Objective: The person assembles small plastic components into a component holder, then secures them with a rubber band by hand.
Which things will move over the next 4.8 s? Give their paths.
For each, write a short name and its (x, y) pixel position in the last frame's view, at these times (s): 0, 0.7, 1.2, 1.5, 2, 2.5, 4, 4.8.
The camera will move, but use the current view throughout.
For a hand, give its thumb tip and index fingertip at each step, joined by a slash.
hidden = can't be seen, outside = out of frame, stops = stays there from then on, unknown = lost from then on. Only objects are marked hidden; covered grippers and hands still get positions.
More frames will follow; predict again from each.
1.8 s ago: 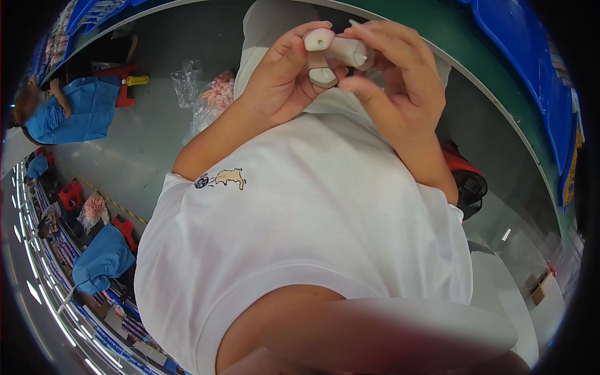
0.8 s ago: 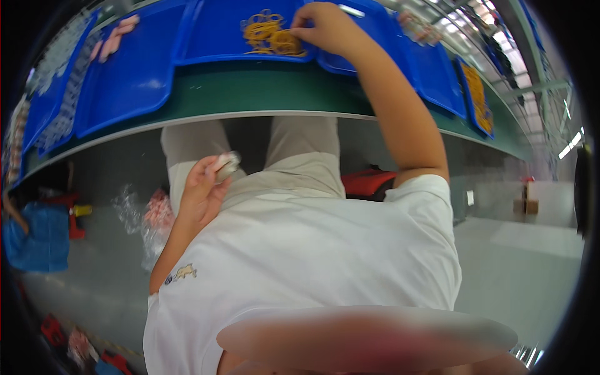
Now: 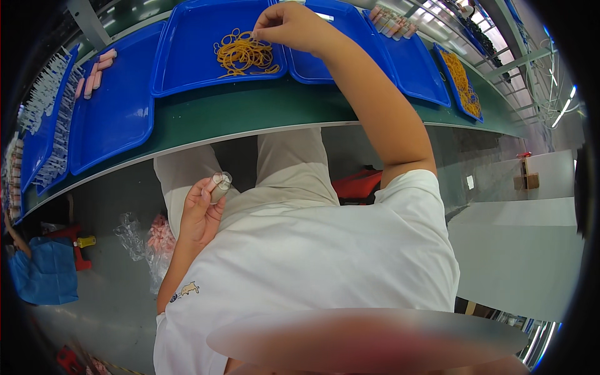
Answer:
bundle of pink, white and grey plastic tubes: (219, 187) (215, 190) (210, 179) (190, 124) (207, 147) (209, 157) (178, 147) (210, 187)
yellow rubber band: (252, 39) (281, 3) (190, 142) hidden hidden hidden hidden hidden
yellow rubber band: hidden hidden hidden hidden (240, 39) outside (225, 149) (198, 187)
left hand: (202, 192)/(210, 178) (200, 196)/(205, 184) (207, 193)/(195, 170) (169, 136)/(174, 120) (187, 157)/(193, 138) (188, 166)/(197, 148) (161, 165)/(177, 135) (201, 195)/(197, 169)
right hand: (259, 31)/(263, 33) outside (234, 198)/(191, 168) (235, 35)/(227, 24) (242, 36)/(243, 35) outside (277, 173)/(272, 167) (243, 213)/(221, 178)

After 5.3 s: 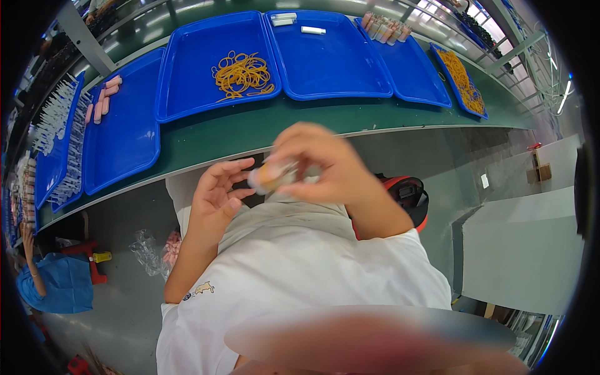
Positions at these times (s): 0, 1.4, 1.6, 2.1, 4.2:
bundle of pink, white and grey plastic tubes: (274, 175) (395, 33) (405, 34) hidden hidden
clear plastic bag: hidden hidden hidden outside (125, 150)
left hand: (238, 198)/(240, 171) (234, 188)/(237, 182) (230, 186)/(234, 180) (168, 225)/(168, 223) unknown
right hand: (287, 186)/(280, 155) (395, 37)/(399, 32) (404, 37)/(412, 30) (311, 112)/(293, 76) (160, 94)/(143, 83)

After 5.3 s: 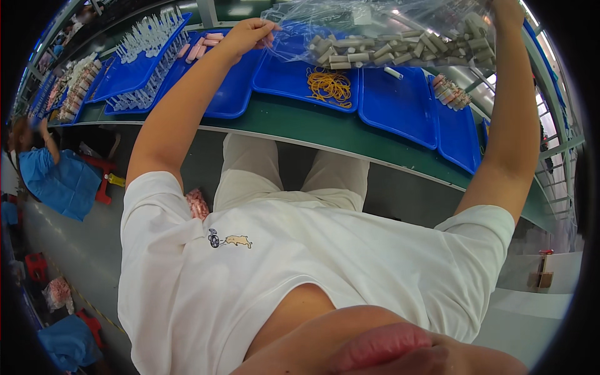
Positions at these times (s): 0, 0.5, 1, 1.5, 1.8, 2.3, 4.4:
clear plastic bag: (384, 36) (380, 28) (336, 30) (332, 12) (343, 6) (329, 7) (110, 57)
batch of grey plastic tubes: (403, 49) (378, 45) (324, 61) (320, 62) (325, 61) (320, 65) (319, 67)
left hand: (273, 27)/(278, 31) (289, 33)/(291, 41) (276, 26)/(268, 26) outside outside unknown

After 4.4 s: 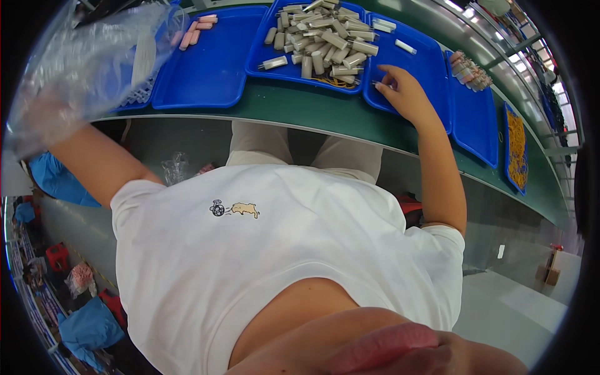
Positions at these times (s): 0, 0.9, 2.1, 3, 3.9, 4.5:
clear plastic bag: (89, 70) (181, 177) (206, 136) hidden (191, 132) (191, 132)
batch of grey plastic tubes: (321, 40) (321, 40) (321, 40) (310, 53) (310, 53) (301, 39)
left hand: (85, 27)/(95, 7) (190, 171)/(189, 175) (194, 143)/(194, 144) (209, 153)/(214, 154) (289, 87)/(285, 74) (282, 81)/(291, 67)
right hand: (383, 90)/(384, 71) (334, 38)/(352, 17) (347, 71)/(345, 39) (321, 64)/(298, 34) (289, 30)/(272, 20) (323, 62)/(318, 43)

